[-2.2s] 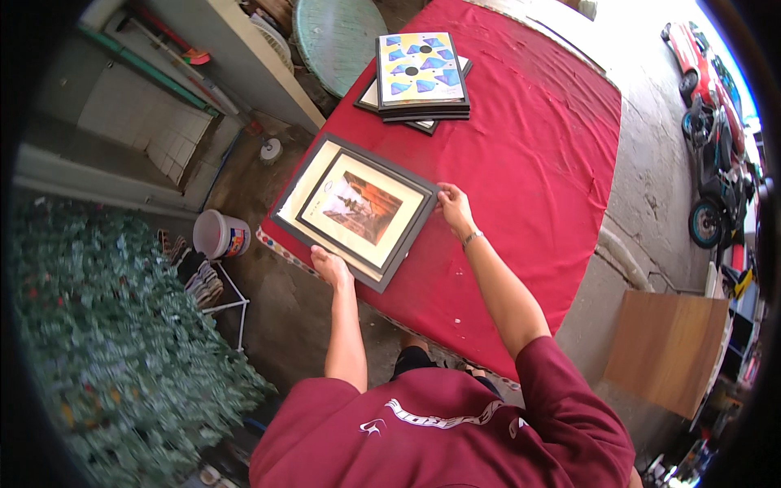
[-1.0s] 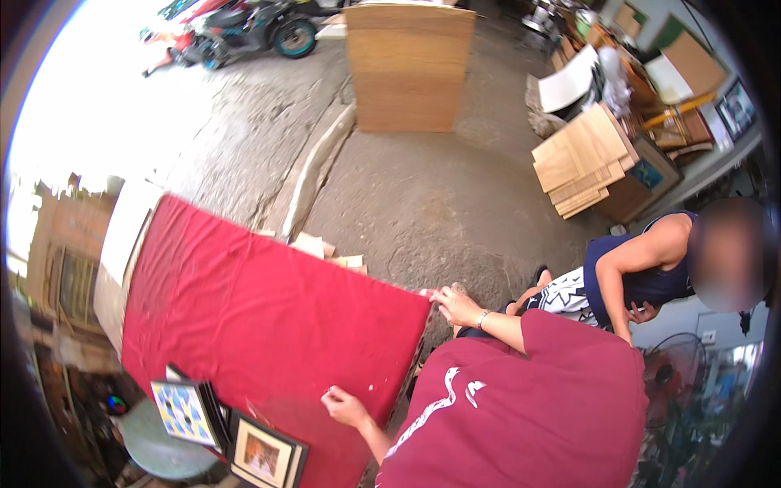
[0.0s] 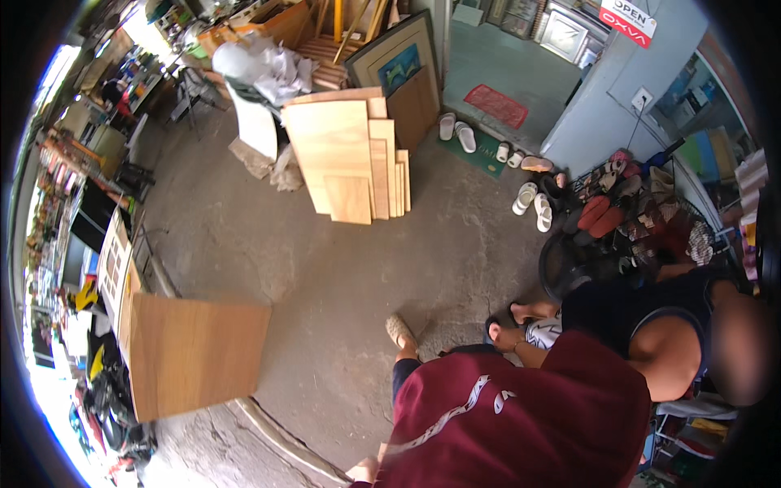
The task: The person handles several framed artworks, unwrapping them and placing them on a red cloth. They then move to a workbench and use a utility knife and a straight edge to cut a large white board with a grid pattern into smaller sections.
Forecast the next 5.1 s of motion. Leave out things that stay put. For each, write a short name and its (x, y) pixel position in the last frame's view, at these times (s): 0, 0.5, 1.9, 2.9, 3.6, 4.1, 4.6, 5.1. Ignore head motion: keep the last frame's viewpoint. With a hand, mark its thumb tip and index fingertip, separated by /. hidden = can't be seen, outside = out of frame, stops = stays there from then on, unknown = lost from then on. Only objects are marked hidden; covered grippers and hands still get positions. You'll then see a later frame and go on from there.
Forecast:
left hand: (362, 433)/(363, 436) (389, 185)/(385, 190) (444, 87)/(444, 92) (458, 27)/(459, 30) (456, 17)/(458, 21) (460, 3)/(459, 7) (493, 6)/(496, 10) (490, 7)/(492, 10)
right hand: (493, 347)/(498, 343) (484, 259)/(481, 265) (529, 115)/(530, 121) (530, 54)/(532, 58) outside (486, 2)/(487, 3) (472, 19)/(474, 18) (468, 12)/(467, 14)

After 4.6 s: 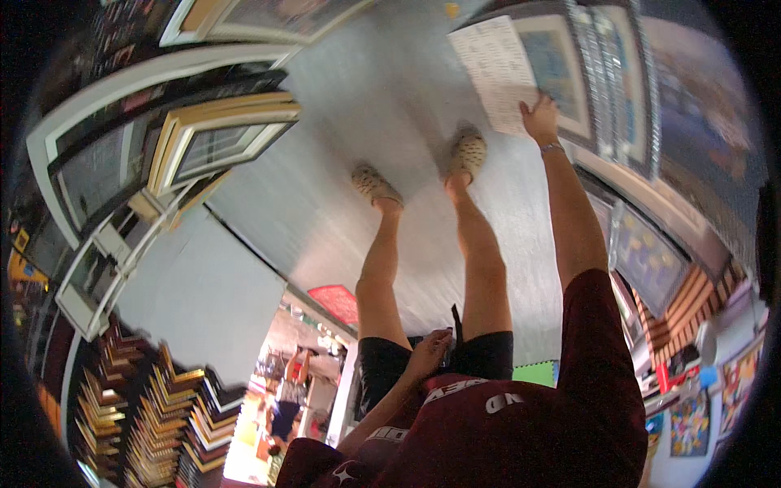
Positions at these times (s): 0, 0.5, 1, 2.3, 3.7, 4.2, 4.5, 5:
white card with handwritten notes: (497, 73) (454, 101) (289, 270) (289, 297) (364, 272) (343, 295) (362, 281) (363, 269)
small orange scrap: (451, 10) (451, 10) (451, 10) (451, 10) (451, 10) (446, 26) (436, 45) hidden
left hand: (447, 337)/(448, 334) (447, 321)/(452, 315) (291, 310)/(299, 291) (297, 327)/(299, 313) (364, 323)/(369, 313) (360, 336)/(370, 325) (375, 328)/(379, 318) (374, 312)/(385, 285)
right hand: (520, 101)/(539, 93) (489, 124)/(494, 113) (358, 253)/(361, 238) (493, 214)/(506, 201) (453, 64)/(464, 61) (456, 20)/(466, 15) (454, 38)/(456, 36) (391, 193)/(394, 184)

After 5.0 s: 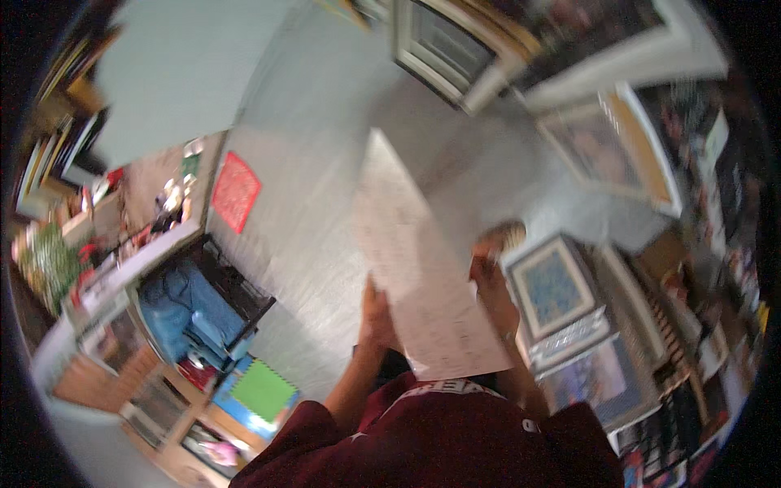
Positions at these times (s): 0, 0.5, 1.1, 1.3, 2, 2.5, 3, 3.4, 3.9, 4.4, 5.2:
white card with handwritten notes: (421, 268) (230, 214) (160, 263) (143, 267) (106, 222) (84, 204) (84, 177) (79, 146) (78, 96) (94, 32) hidden
left hand: (376, 292)/(394, 280) (239, 274)/(254, 251) (174, 296)/(177, 290) (152, 294)/(155, 289) (110, 240)/(112, 235) (87, 220)/(89, 215) (84, 196)/(85, 192) (77, 163)/(80, 158) (75, 107)/(78, 103) (89, 74)/(91, 77) (112, 17)/(113, 20)
right hand: (498, 270)/(496, 263) (286, 294)/(294, 270) (259, 221)/(278, 212) (188, 223)/(201, 217) (141, 187)/(146, 185) (115, 184)/(120, 181) (101, 159)/(105, 155) (86, 126)/(91, 125) (79, 101)/(82, 96) (89, 42)/(92, 40) unknown

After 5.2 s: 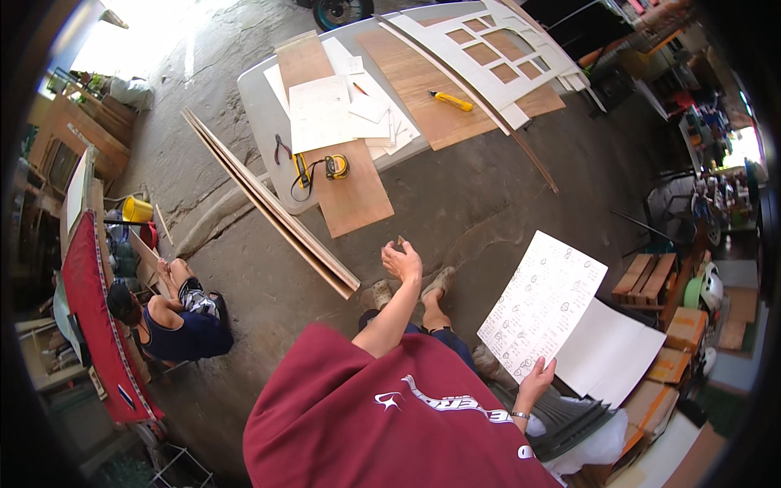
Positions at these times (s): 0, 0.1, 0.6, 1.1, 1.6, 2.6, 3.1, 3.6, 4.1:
white card with handwritten notes: (542, 307) (542, 285) (528, 188) (569, 192) (579, 216) (669, 420) hidden hidden hidden
small orange scrap: (400, 242) (397, 238) hidden hidden hidden hidden (369, 200) stops
left hand: (405, 242)/(393, 243) (406, 242)/(396, 243) (446, 206)/(454, 216) (517, 163)/(522, 164) (545, 166)/(548, 180) (489, 238)/(487, 241) (501, 221)/(493, 224) (408, 177)/(407, 184) (372, 190)/(375, 197)
right hand: (544, 356)/(547, 354) (548, 335)/(549, 333) (565, 238)/(559, 237) (557, 259)/(552, 261) (541, 266)/(541, 264) (660, 418)/(662, 415) (631, 228)/(630, 223) outside outside

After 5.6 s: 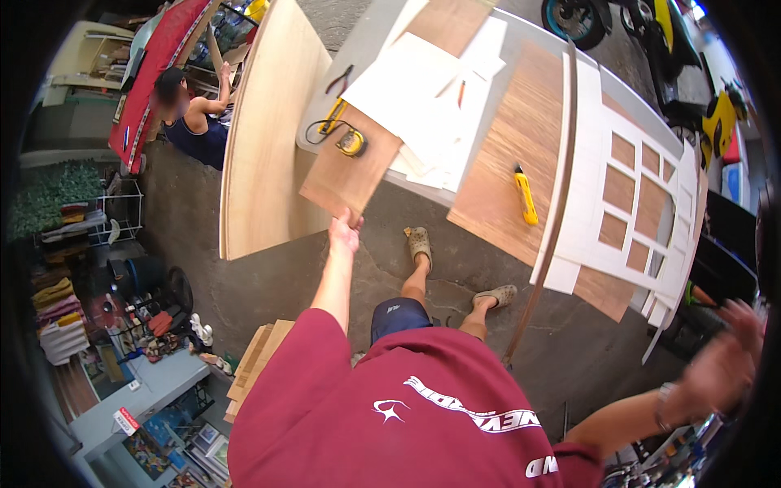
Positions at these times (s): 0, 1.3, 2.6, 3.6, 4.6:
yellow utility knife: (525, 195) (519, 190) (539, 342) (548, 351) (510, 341)
long dark wooden straight edge: (555, 201) (555, 201) (537, 231) (541, 224) (532, 193)
large white board with grid and cut-out windows: (625, 201) (625, 201) (625, 201) (603, 234) (612, 216)
left hand: (343, 206)/(345, 204) (364, 243)/(375, 253) (577, 218)/(555, 199) (567, 208)/(557, 192) (564, 192)/(577, 145)

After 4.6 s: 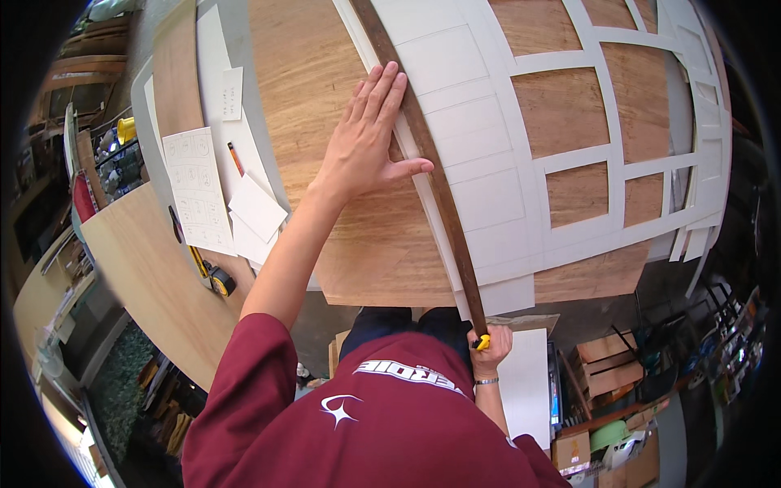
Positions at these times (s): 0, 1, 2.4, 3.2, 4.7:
yellow utility knife: (482, 342) (475, 335) (479, 333) (479, 333) (463, 130)
right hand: (478, 326)/(485, 332) (468, 321)/(482, 318) (470, 321)/(480, 320) (467, 321)/(481, 320) (445, 105)/(452, 82)

